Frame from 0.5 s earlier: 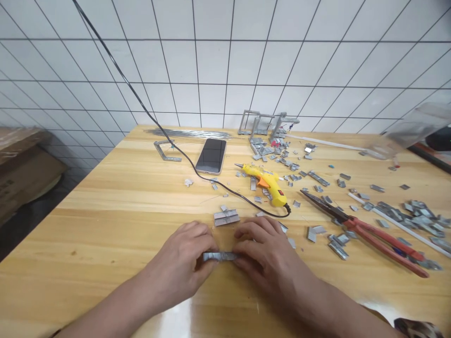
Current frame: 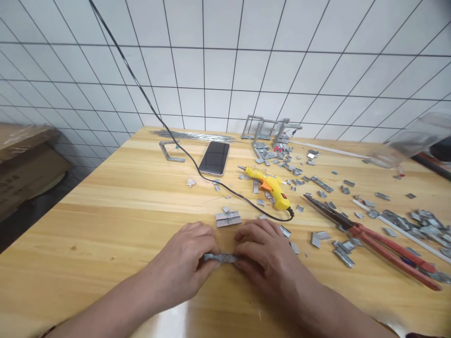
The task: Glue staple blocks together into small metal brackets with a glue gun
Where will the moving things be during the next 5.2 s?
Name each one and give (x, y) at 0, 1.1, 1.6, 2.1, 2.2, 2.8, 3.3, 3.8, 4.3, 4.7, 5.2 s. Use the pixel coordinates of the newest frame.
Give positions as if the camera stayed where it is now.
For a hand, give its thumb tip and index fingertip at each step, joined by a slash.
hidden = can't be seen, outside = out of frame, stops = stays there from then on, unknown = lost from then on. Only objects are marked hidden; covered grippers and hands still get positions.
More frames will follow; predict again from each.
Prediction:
left hand: (213, 257)/(216, 265) (211, 261)/(220, 264) (217, 260)/(224, 265) (215, 266)/(224, 254) (212, 266)/(221, 251) (207, 261)/(217, 262) (207, 263)/(216, 263) (211, 262)/(218, 262) stops
right hand: (234, 253)/(234, 261) (235, 255)/(232, 261) (236, 255)/(230, 260) (235, 259)/(225, 255) (234, 263)/(224, 257) (235, 265)/(224, 259) (232, 256)/(227, 261) (232, 257)/(225, 259) (232, 256)/(224, 260) (233, 256)/(224, 259) (232, 257)/(220, 256)

